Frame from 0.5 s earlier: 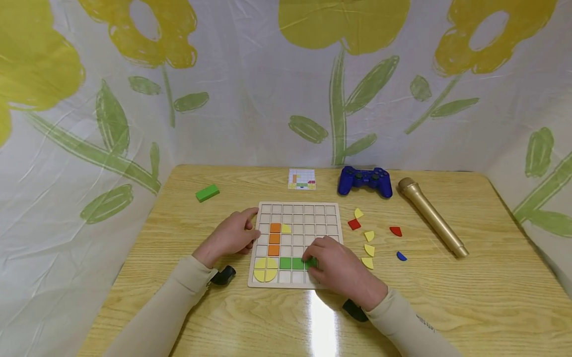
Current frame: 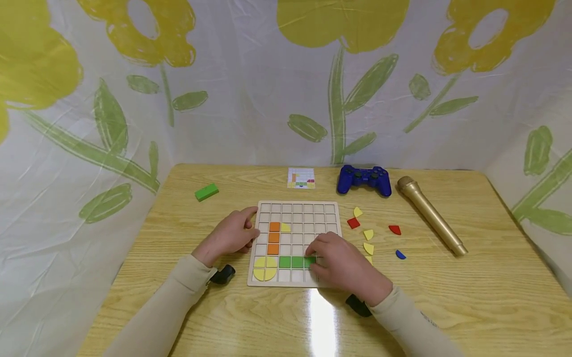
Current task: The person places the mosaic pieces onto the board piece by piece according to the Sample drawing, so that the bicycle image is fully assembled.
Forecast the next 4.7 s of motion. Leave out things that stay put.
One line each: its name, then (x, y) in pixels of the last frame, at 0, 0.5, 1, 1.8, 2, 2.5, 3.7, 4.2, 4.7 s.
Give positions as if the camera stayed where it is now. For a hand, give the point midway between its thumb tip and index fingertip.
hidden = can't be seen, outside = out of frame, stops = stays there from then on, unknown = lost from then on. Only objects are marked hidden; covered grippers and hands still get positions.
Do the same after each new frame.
red quarter-circle mosaic piece: (395, 229) (395, 230) (395, 230) (385, 227) (387, 228) (388, 230) (323, 251) stops
right hand: (304, 259) (365, 236) (387, 229) (374, 227) (375, 227) (377, 230) (315, 252) stops

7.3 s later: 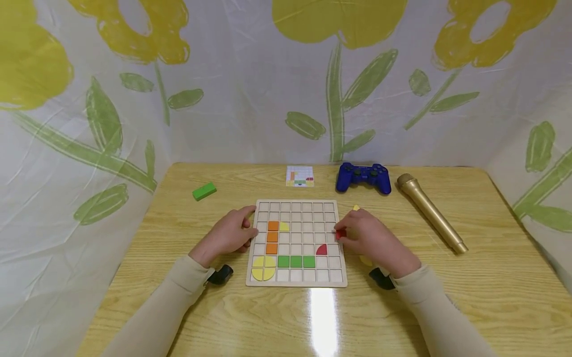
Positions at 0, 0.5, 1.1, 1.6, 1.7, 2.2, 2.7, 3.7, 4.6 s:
red square mosaic piece: (340, 234) (333, 246) stops
yellow quarter-circle mosaic piece: (356, 207) (356, 207) (356, 207) (356, 207) (356, 207) (356, 207) (356, 213) (357, 214) (336, 247)
right hand: (330, 235) (323, 248) (322, 249) (322, 249) (322, 249) (323, 247) (350, 217) (348, 215) (329, 247)

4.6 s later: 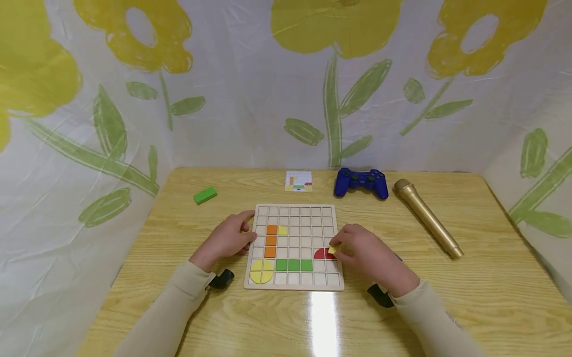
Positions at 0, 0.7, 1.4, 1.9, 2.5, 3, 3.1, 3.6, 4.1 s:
yellow quarter-circle mosaic piece: (333, 250) (318, 266) stops
yellow quarter-circle mosaic piece: (365, 235) (365, 235) (365, 235) (365, 235) (365, 235) (365, 235) (365, 236) (358, 235) (350, 242)
right hand: (326, 250) (311, 265) (312, 265) (312, 265) (341, 252) (363, 240) (360, 239) (349, 237) (342, 243)

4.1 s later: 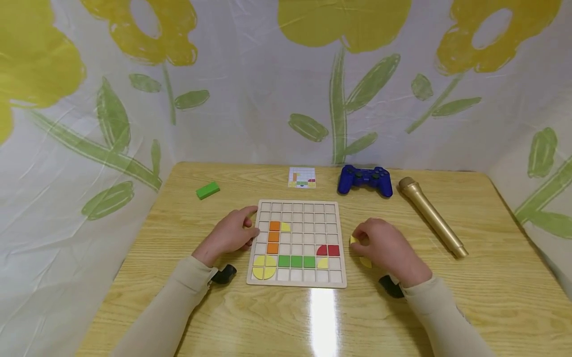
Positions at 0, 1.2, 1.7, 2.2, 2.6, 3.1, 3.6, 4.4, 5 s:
yellow quarter-circle mosaic piece: (354, 240) (334, 262) stops
yellow quarter-circle mosaic piece: (366, 262) hidden hidden hidden hidden (365, 259) (367, 261) (368, 265) (329, 269)
right hand: (345, 241) (326, 263) (325, 264) (325, 264) (338, 255) (358, 256) (356, 263) (358, 265) (324, 271)

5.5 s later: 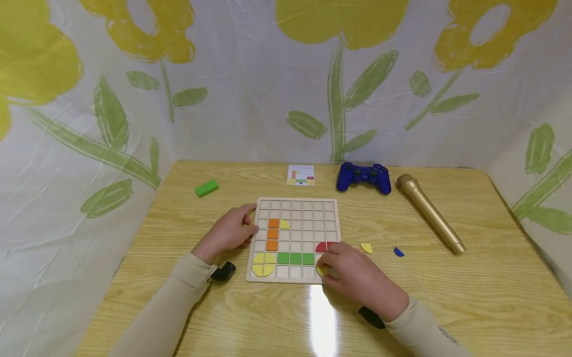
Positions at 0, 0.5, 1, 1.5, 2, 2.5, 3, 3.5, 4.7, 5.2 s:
yellow quarter-circle mosaic piece: (366, 247) (366, 247) (366, 247) (366, 247) (366, 247) (360, 250) (360, 252) (348, 260) (334, 271) (334, 270)
right hand: (315, 272) (316, 271) (317, 269) (353, 256) (361, 252) (351, 251) (350, 252) (337, 262) (326, 271) (331, 269)

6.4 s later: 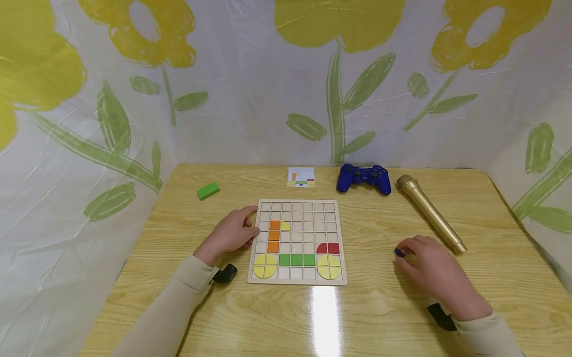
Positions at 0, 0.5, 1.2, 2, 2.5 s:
blue semicircle mosaic piece: (399, 253) (399, 252) (372, 249) (307, 259) (297, 266)
right hand: (386, 254) (388, 251) (362, 250) (301, 260) (289, 266)

